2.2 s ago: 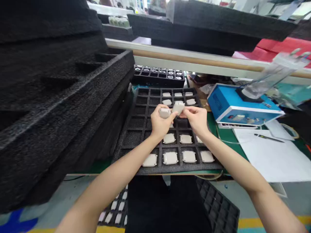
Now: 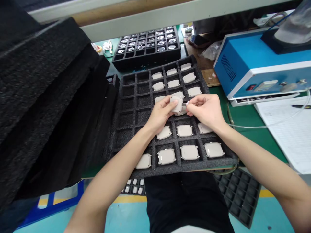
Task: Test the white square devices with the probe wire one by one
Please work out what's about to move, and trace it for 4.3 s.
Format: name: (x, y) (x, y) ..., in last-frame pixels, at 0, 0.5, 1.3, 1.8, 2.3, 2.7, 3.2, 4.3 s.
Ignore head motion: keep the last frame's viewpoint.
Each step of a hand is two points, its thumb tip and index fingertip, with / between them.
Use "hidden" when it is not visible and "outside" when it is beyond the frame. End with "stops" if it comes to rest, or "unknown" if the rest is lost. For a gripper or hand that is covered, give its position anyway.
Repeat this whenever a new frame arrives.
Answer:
white square device: (176, 104) (174, 104) (174, 105) (162, 99) (167, 99) (180, 106) (182, 108) (183, 108)
thin clear probe wire: (253, 127) (252, 128) (263, 129) (238, 125) (249, 100) (258, 111) (243, 110) (263, 108)
left hand: (181, 101)/(180, 102) (177, 98)/(178, 102) (178, 99)/(179, 103) (157, 95)/(166, 90) (165, 93)/(169, 87) (180, 105)/(183, 95) (185, 109)/(186, 98) (184, 107)/(185, 96)
right hand: (187, 107)/(187, 108) (183, 104)/(183, 107) (183, 108)/(190, 111) (256, 121)/(247, 117) (200, 88)/(196, 84) (200, 104)/(200, 104) (197, 102)/(201, 107) (197, 105)/(200, 105)

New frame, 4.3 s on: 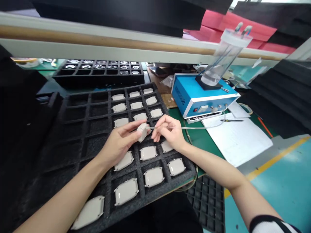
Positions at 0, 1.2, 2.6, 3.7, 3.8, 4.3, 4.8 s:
white square device: (143, 132) (142, 133) (137, 131) (139, 133) (141, 134) (143, 133) (87, 132)
thin clear probe wire: (199, 128) (197, 129) (203, 133) (201, 139) (202, 140) (204, 144) (205, 145)
left hand: (144, 131)/(145, 120) (144, 133)/(146, 122) (137, 124)/(145, 123) (141, 132)/(142, 128) (142, 133)/(144, 130) (145, 133)/(146, 129) (86, 128)/(84, 127)
right hand: (155, 129)/(158, 129) (155, 129)/(157, 129) (162, 115)/(164, 110) (146, 133)/(146, 132) (148, 134)/(147, 134) (151, 132)/(151, 132) (150, 128)/(152, 129)

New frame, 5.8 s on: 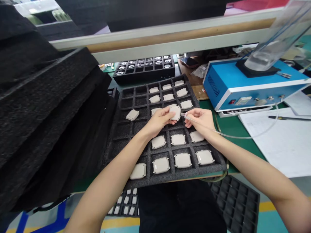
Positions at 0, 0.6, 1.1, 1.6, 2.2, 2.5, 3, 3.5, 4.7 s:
white square device: (175, 113) (176, 116) (176, 116) (175, 122) stops
thin clear probe wire: (241, 138) (239, 139) (240, 138) (239, 147) (239, 147) (239, 147) (239, 147) (239, 147) (269, 159)
left hand: (178, 112)/(178, 116) (179, 116)/(178, 119) (177, 115)/(179, 118) (175, 119)/(178, 117) (155, 119)/(156, 121) (157, 119)/(156, 118) (156, 117)/(154, 114) (171, 113)/(171, 114) (162, 108)/(164, 104)
right hand: (185, 116)/(185, 117) (181, 117)/(184, 119) (180, 117)/(183, 119) (189, 110)/(190, 116) (184, 114)/(188, 119) (184, 114)/(186, 120) (181, 116)/(186, 121) (179, 116)/(179, 114) (241, 109)/(244, 111)

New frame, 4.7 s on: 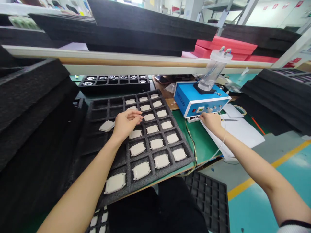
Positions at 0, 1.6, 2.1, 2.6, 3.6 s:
white square device: (107, 126) (107, 126) hidden hidden (176, 127)
thin clear probe wire: (220, 148) (221, 140) (221, 140) (221, 140) hidden
black pen: (229, 120) (243, 118) (240, 116) (241, 117) hidden
right hand: (201, 116)/(203, 118) (228, 116)/(229, 118) (226, 118)/(226, 119) (227, 117)/(226, 119) (204, 119)/(196, 110)

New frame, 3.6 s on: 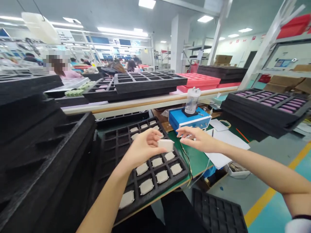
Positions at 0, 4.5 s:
white square device: (166, 146) (116, 213)
left hand: (165, 149)/(158, 137) (119, 177)/(117, 166)
right hand: (182, 138)/(178, 133) (161, 137)/(157, 140)

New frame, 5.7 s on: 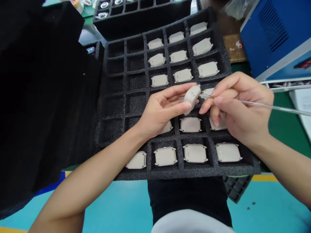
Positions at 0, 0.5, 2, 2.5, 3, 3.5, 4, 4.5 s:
thin clear probe wire: (277, 108) (266, 107) (263, 107) outside outside outside outside outside
right hand: (212, 97)/(217, 98) (211, 97)/(216, 97) (211, 96)/(216, 98) (214, 100)/(215, 97) (214, 103)/(213, 98) stops

